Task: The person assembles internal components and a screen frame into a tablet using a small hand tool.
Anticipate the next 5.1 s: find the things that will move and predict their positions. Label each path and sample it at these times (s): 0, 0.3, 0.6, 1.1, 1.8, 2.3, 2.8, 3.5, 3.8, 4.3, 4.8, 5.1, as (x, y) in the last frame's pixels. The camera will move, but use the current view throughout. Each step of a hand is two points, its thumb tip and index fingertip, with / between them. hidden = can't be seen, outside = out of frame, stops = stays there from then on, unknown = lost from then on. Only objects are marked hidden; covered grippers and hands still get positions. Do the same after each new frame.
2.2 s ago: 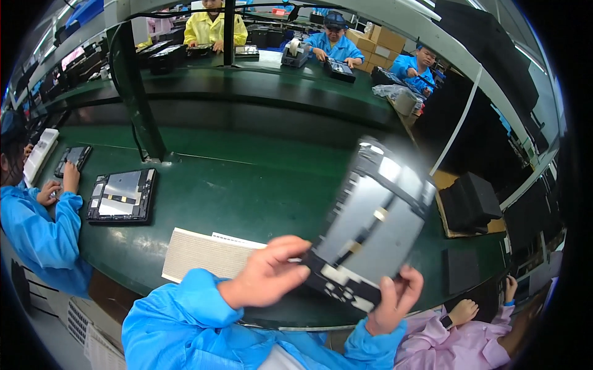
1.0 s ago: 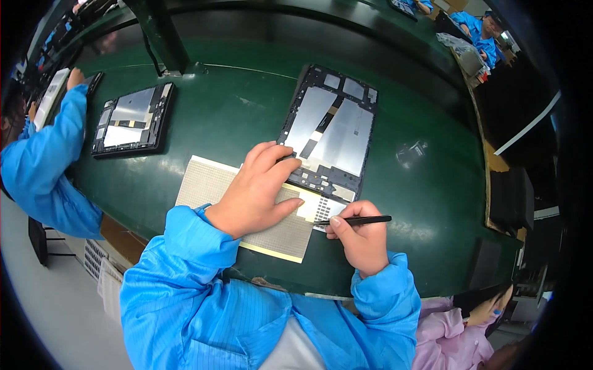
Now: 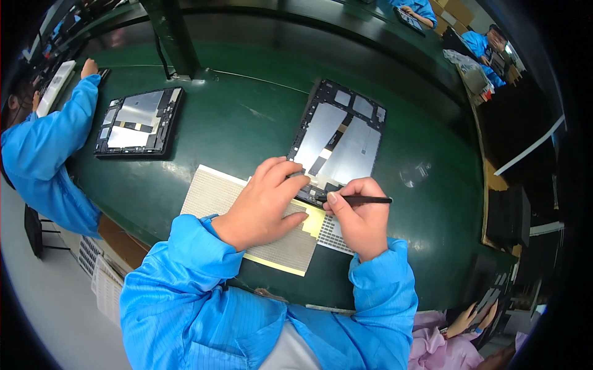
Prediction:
black tweezers: (357, 199) (354, 202) (358, 208) (354, 239) (375, 209) (370, 215) (366, 237) (365, 210) (363, 211) (375, 214) (366, 219) (371, 216)
right hand: (333, 198)/(343, 195) (325, 201)/(336, 198) (328, 207)/(340, 205) (330, 239)/(340, 236) (349, 205)/(359, 204) (343, 213)/(352, 209) (346, 233)/(354, 229) (341, 206)/(350, 203) (336, 207)/(345, 205) (346, 210)/(355, 207) (338, 214)/(347, 212) (336, 214)/(345, 212)

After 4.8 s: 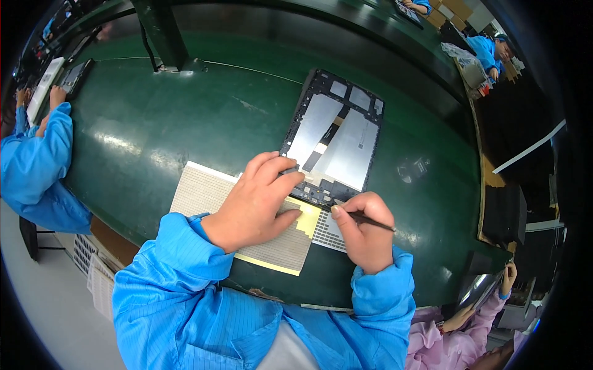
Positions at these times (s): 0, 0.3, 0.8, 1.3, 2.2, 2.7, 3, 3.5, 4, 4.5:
black tweezers: (364, 218) (369, 215) (350, 226) (352, 227) (347, 234) (346, 231) (357, 218) (355, 218) (394, 207) (376, 193)
right hand: (335, 212)/(343, 210) (333, 213)/(342, 210) (324, 218)/(334, 215) (324, 219)/(333, 215) (323, 223)/(331, 223) (323, 221)/(332, 219) (329, 214)/(336, 208) (329, 211)/(336, 207) (373, 198)/(377, 191) (359, 182)/(370, 175)

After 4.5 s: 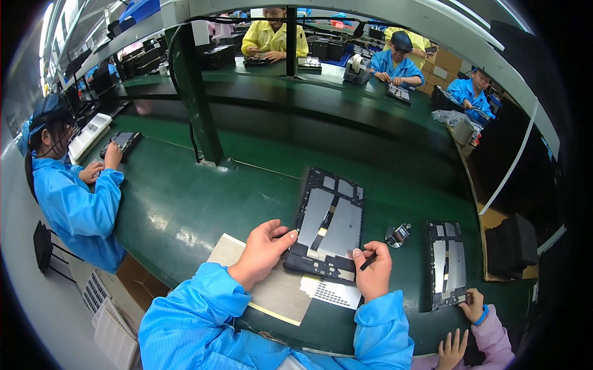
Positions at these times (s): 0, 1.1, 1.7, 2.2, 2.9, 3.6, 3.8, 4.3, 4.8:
black tablet frame with silver panel: (327, 225) (170, 192) stops
black tablet frame with silver panel: (446, 265) (446, 265) (436, 272) (408, 303) (372, 231) (331, 217) (317, 215) stops
black tweezers: (369, 260) (382, 279) (451, 299) (414, 349) (407, 280) (365, 259) (387, 274) (367, 294) (369, 295)
left hand: (295, 234)/(284, 224) (150, 218)/(151, 220) (301, 310)/(311, 293) (368, 332)/(371, 313) (319, 267)/(324, 242) (292, 237)/(288, 222) (285, 242)/(281, 232) (311, 303)/(316, 290) (311, 302)/(315, 288)
right hand: (354, 252)/(363, 246) (376, 266)/(383, 262) (442, 293)/(454, 293) (408, 339)/(417, 340) (396, 282)/(413, 276) (354, 254)/(358, 246) (381, 268)/(371, 258) (350, 295)/(357, 291) (352, 294)/(359, 293)

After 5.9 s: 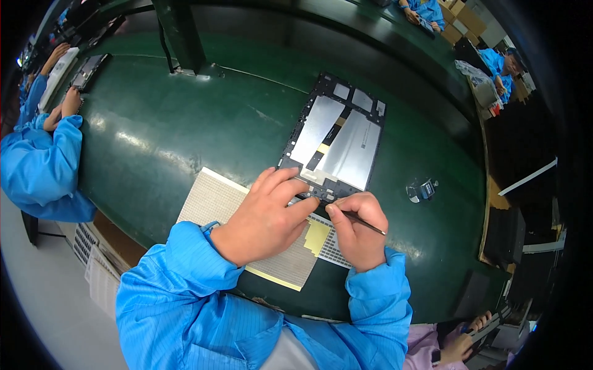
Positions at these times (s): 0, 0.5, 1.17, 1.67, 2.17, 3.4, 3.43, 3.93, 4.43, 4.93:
black tweezers: (358, 219) (371, 238) (369, 247) (351, 254) (352, 255) (377, 215) (380, 225) (351, 255) (374, 210) (372, 214)
left hand: (300, 222)/(312, 205) (299, 221)/(315, 197) (296, 222)/(315, 195) (295, 223)/(314, 195) (294, 221)/(315, 195) (296, 216)/(304, 188) (296, 217)/(305, 189) (294, 215)/(311, 192) (293, 219)/(309, 195) unknown
right hand: (328, 211)/(337, 211) (352, 236)/(360, 233) (348, 241)/(356, 237) (330, 253)/(337, 251) (332, 254)/(340, 254) (344, 216)/(354, 213) (349, 226)/(359, 223) (329, 255)/(337, 253) (349, 207)/(360, 204) (342, 211)/(351, 207)

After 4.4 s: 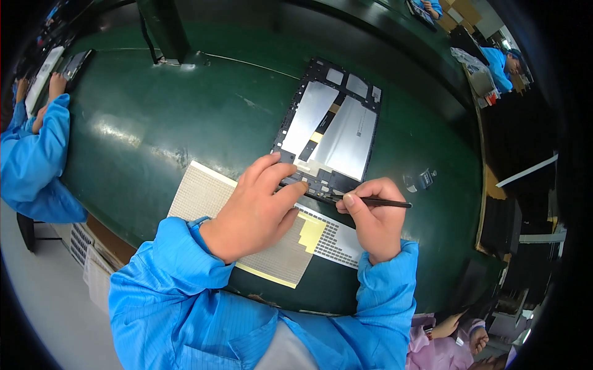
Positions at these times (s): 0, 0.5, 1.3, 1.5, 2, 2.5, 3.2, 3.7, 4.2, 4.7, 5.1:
black tablet frame with silver panel: (327, 130) (329, 131) (331, 131) (330, 135) (238, 136) (130, 114) stops
black tablet frame with silver panel: hidden hidden (483, 314) (483, 314) (483, 314) (483, 314) (483, 314) (483, 314) (451, 228) (435, 225) (412, 257)
black tweezers: (372, 201) (370, 205) (391, 188) (393, 184) (385, 179) (378, 188) (394, 240) (383, 242) (460, 235) (456, 239) (438, 270)
right hand: (346, 198)/(357, 195) (339, 202)/(348, 199) (385, 172)/(378, 170) (389, 171)/(382, 168) (383, 169)/(375, 166) (366, 178)/(364, 170) (391, 232)/(384, 234) (380, 229)/(377, 227) (459, 238)/(462, 230) (456, 237)/(457, 234) (428, 282)/(426, 284)

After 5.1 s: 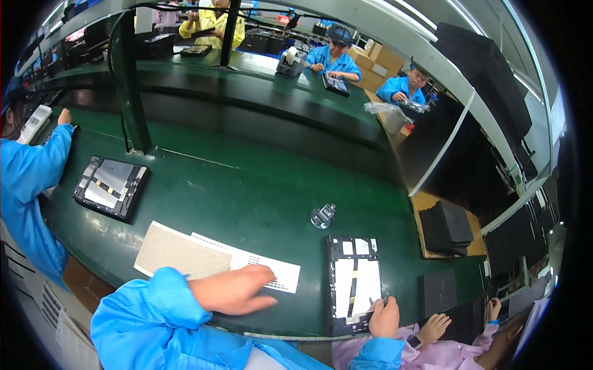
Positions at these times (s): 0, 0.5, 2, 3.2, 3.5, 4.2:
black tablet frame with silver panel: (354, 284) (333, 295) (235, 207) stops
black tweezers: (388, 287) (364, 335) (307, 263) (297, 269) (296, 271) (265, 248)
left hand: (272, 302)/(275, 279) (308, 314)/(313, 294) (226, 274)/(227, 265) (229, 283)/(230, 274) (220, 268)/(218, 261) (217, 261)/(220, 250)
right hand: (381, 300)/(382, 303) (346, 330)/(351, 319) (308, 248)/(297, 255) (280, 270)/(286, 267) (278, 272)/(284, 269) (243, 252)/(249, 248)

